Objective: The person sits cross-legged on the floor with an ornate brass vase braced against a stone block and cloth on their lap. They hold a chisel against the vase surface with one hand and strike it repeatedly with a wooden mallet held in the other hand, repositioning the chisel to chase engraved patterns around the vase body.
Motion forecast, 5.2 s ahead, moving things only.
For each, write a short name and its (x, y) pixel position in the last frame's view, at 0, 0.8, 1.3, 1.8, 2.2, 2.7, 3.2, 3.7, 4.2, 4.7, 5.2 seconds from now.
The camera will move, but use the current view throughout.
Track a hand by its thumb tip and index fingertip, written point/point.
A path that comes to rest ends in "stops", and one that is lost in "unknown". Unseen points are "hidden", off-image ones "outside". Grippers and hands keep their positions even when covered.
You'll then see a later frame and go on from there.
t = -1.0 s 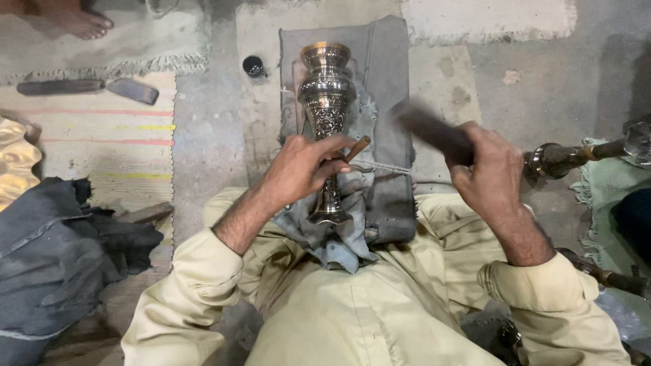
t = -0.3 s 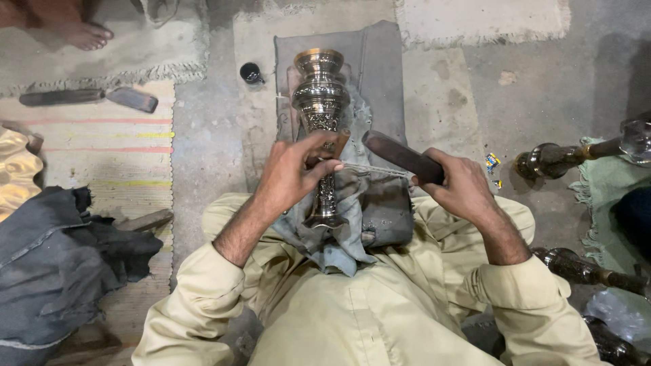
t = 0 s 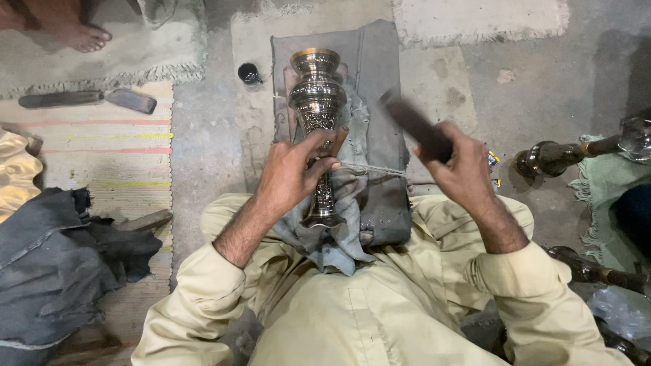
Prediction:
dark wooden mallet stick: (429, 138) (427, 103) (417, 108) (402, 96) (399, 90) (372, 134) (333, 204) (399, 192) (410, 196) (427, 178) (437, 179)
small chisel: (334, 149) (326, 151) (316, 151) (305, 150) (299, 151) (261, 161) (271, 161) (277, 160) (348, 176) stops
left hand: (338, 164)/(333, 135) (330, 162)/(328, 132) (317, 164)/(314, 134) (307, 164)/(303, 135) (299, 163)/(294, 137) (271, 167)/(258, 150) (281, 168)/(271, 153) (288, 170)/(281, 147) (344, 189)/(354, 163) (349, 190)/(357, 165) (349, 187)/(357, 164)
right hand: (423, 154)/(430, 138) (430, 122)/(432, 107) (420, 115)/(416, 99) (405, 101)/(399, 87) (394, 97)/(379, 82) (365, 156)/(370, 138) (337, 219)/(343, 204) (383, 205)/(388, 198) (399, 216)/(401, 200) (427, 189)/(431, 164) (428, 190)/(433, 168)

